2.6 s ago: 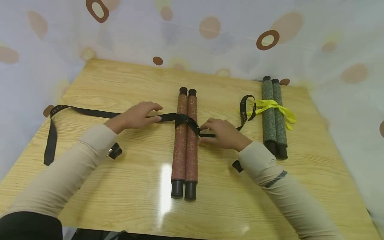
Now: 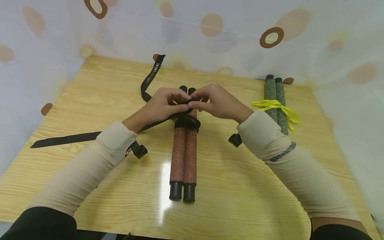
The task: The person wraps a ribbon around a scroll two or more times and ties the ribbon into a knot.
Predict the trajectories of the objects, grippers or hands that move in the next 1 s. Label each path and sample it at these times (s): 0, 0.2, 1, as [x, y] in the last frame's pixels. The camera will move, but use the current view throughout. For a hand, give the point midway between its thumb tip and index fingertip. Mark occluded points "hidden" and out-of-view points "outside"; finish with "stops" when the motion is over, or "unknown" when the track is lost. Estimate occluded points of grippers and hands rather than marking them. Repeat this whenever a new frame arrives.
left hand: [194, 105] [187, 104] [152, 108]
right hand: [194, 107] [198, 109] [204, 107]

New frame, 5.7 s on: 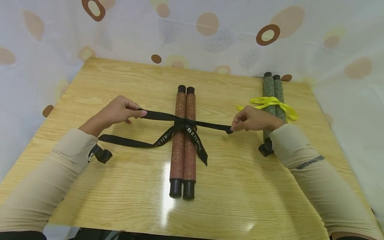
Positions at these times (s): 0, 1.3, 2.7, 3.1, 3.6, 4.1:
red-brown patterned scroll: [184, 141] [184, 141] [184, 141] [184, 141] [191, 134] hidden
black ribbon with white lettering: [185, 124] [184, 122] [184, 122] [184, 122] [190, 115] hidden
left hand: [152, 115] [152, 113] [170, 134] [180, 146] [189, 139] unknown
right hand: [235, 129] [243, 131] [211, 141] [196, 142] [202, 133] unknown

